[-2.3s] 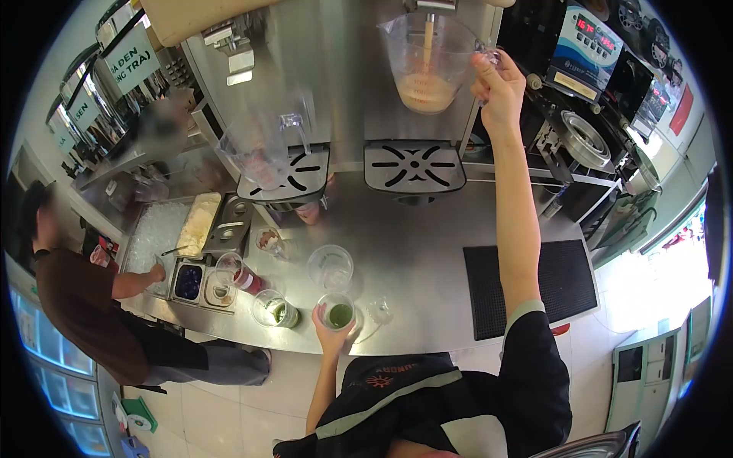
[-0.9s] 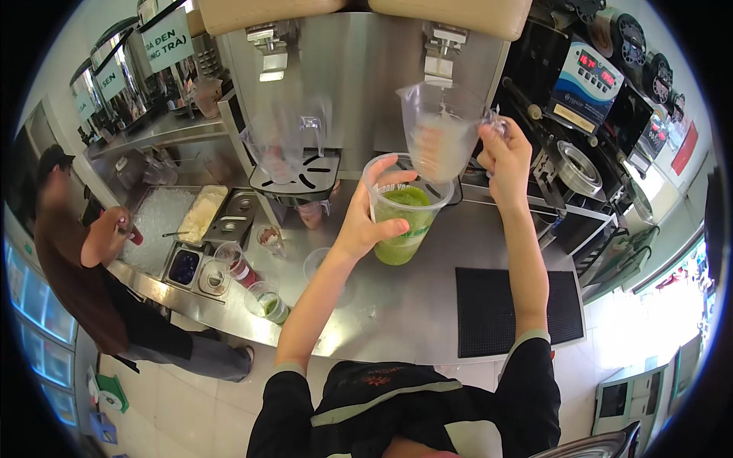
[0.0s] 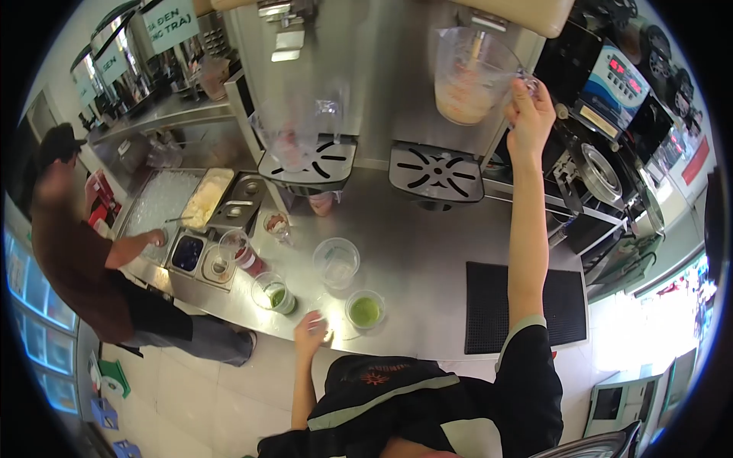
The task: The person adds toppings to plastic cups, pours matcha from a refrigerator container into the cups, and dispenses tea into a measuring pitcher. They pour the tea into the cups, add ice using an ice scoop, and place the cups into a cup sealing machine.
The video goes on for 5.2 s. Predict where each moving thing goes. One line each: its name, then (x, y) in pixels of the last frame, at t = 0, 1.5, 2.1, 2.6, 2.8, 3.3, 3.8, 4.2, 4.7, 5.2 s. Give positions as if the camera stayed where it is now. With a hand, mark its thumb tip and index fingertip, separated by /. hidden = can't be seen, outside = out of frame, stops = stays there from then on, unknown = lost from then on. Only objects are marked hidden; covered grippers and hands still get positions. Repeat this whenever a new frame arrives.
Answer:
clear measuring pitcher with red markings: (472, 76) (464, 134) (458, 113) (463, 75) (463, 76) (463, 75) (466, 75) (464, 75) (466, 76) (482, 81)
tall plastic cup of matcha: (274, 294) (411, 229) (376, 218) (274, 272) (280, 279) stops
tall clear plastic cup for milk tea: (337, 262) (337, 262) (337, 262) (337, 262) (337, 262) (337, 262) (336, 248) (331, 271) (380, 390) (329, 247)
left hand: (328, 327)/(315, 312) (412, 206)/(432, 176) (356, 224)/(381, 147) (292, 276)/(257, 252) (297, 282)/(262, 268) (344, 293)/(324, 277) (343, 274)/(331, 273) (302, 282)/(278, 261) (334, 418)/(371, 361) (342, 267)/(317, 259)
right hand: (516, 80)/(517, 79) (499, 175)/(501, 174) (506, 107)/(504, 115) (506, 74)/(507, 79) (504, 74)/(506, 77) (505, 76)/(507, 78) (506, 77)/(507, 76) (503, 79)/(507, 76) (504, 78)/(507, 77) (537, 76)/(533, 82)

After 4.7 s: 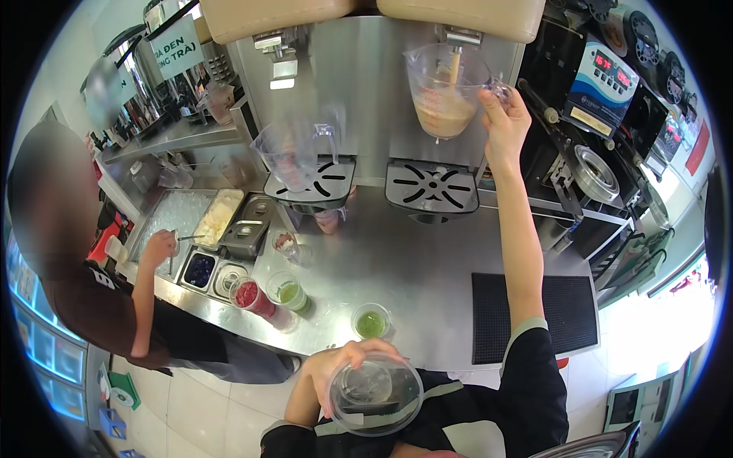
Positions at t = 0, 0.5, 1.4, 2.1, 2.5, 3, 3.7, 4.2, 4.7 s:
clear measuring pitcher with red markings: (447, 92) (461, 95) (180, 166) (178, 155) (180, 157) (178, 153) (174, 149) (173, 150) (196, 164)
tall clear plastic cup for milk tea: (373, 392) (333, 262) (310, 268) stops
black tea urn tap lever: hidden hidden hidden (169, 90) (163, 94) (158, 100) (158, 109) (158, 109) hidden
left hand: (330, 418)/(364, 363) (346, 281)/(322, 273) (148, 106)/(145, 98) (176, 102)/(173, 100) (160, 101)/(161, 94) (149, 107)/(147, 99) (140, 99)/(139, 85) (36, 178)/(26, 165) unknown
right hand: (482, 89)/(486, 88) (514, 83)/(511, 90) (191, 153)/(196, 153) (185, 150)/(190, 148) (186, 152)/(191, 148) unknown

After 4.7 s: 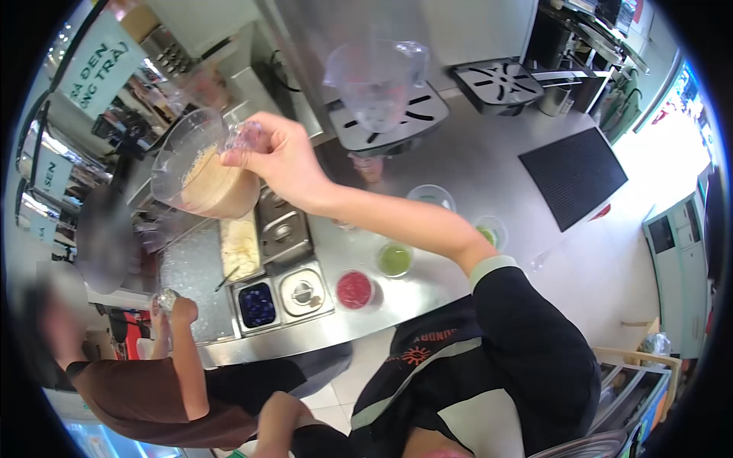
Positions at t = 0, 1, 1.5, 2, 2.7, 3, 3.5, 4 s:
clear measuring pitcher with red markings: (228, 166) (483, 148) (500, 109) (509, 50) (504, 59) stops
tall clear plastic cup for milk tea: (431, 203) (495, 222) (494, 216) (497, 150) (395, 284) (442, 361) (451, 352) (408, 324)

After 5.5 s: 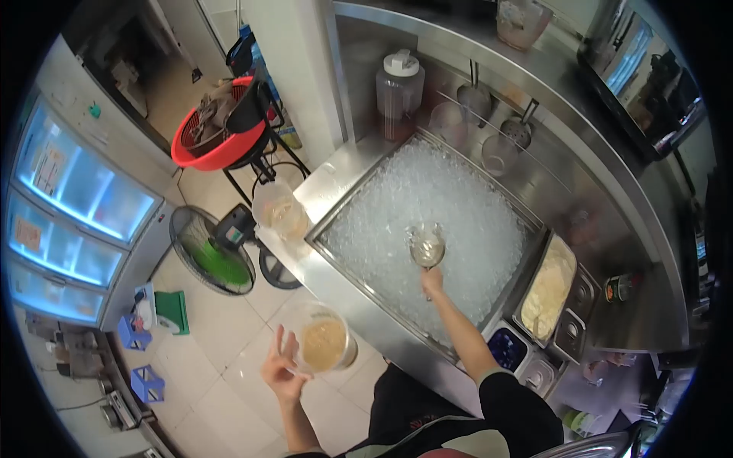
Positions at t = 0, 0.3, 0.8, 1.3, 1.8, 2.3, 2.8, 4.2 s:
tall plastic cup of matcha: (578, 421) (578, 421) (578, 421) (578, 421) (578, 421) (578, 421) (578, 421) (595, 359)
tall clear plastic cup for milk tea: (320, 340) (344, 307) (414, 247) (427, 265) (426, 275) (501, 358) (561, 440) hidden
metal ice scoop: (426, 246) (434, 204) (483, 222) (487, 238) (516, 255) (617, 383) hidden (483, 373)
left hand: (312, 376)/(293, 365) (338, 332)/(322, 326) (416, 264)/(407, 255) (423, 285)/(415, 277) (421, 289)/(414, 283) (484, 365)/(481, 355) (546, 444)/(552, 439) (675, 315)/(680, 335)
right hand: (422, 265)/(423, 271) (436, 225)/(438, 224) (518, 232)/(525, 229) (498, 255)/(500, 256) (540, 261)/(542, 257) (596, 382)/(598, 372) outside (479, 383)/(486, 380)

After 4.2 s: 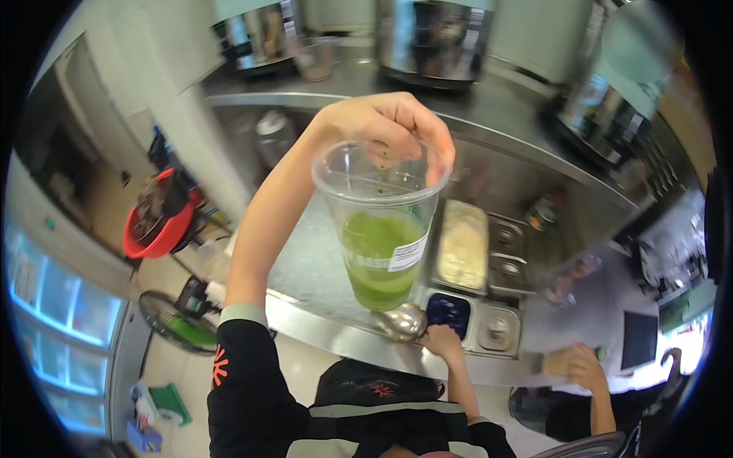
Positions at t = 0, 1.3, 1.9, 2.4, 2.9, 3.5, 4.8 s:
tall plastic cup of matcha: (384, 229) (316, 261) (310, 260) (307, 265) (318, 254) (536, 340) hidden
metal ice scoop: (401, 322) (370, 251) (376, 297) (362, 248) (391, 290) (501, 380) (476, 412)
left hand: (411, 155)/(448, 163) (307, 256)/(306, 240) (295, 263)/(295, 246) (293, 261)/(292, 247) (308, 255)/(309, 238) (538, 337)/(545, 320) (622, 348)/(621, 341)
right hand: (420, 341)/(429, 337) (377, 228)/(385, 225) (375, 296)/(382, 295) (376, 242)/(384, 239) (404, 299)/(413, 297) (536, 408)/(537, 410) (528, 442)/(524, 445)

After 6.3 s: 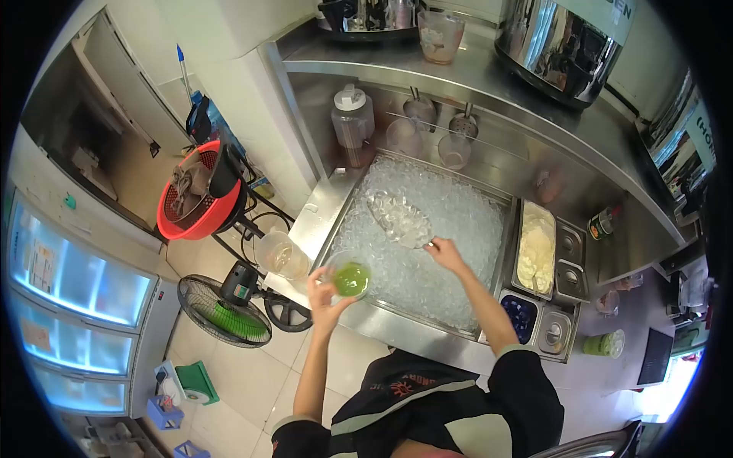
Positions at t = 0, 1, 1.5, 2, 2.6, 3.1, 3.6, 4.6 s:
small plastic cup of matcha: (348, 277) (401, 256) (504, 330) (593, 444) (626, 432) (664, 382) (666, 357) (664, 363)
tall plastic cup of matcha: (604, 343) (604, 343) (604, 343) (604, 343) (607, 339) (639, 345) (659, 370) (680, 362)
metal ice scoop: (401, 220) (445, 241) (408, 263) (408, 263) hidden hidden hidden hidden
left hand: (356, 299)/(337, 291) (404, 276)/(392, 268) (501, 352)/(500, 335) (605, 396)/(618, 374) (613, 344)/(612, 333) (643, 348)/(646, 339) (666, 373)/(664, 366) unknown
right hand: (425, 248)/(430, 246) (479, 260)/(482, 245) (523, 373)/(543, 318) outside/(620, 439) (629, 441)/(646, 425) unknown

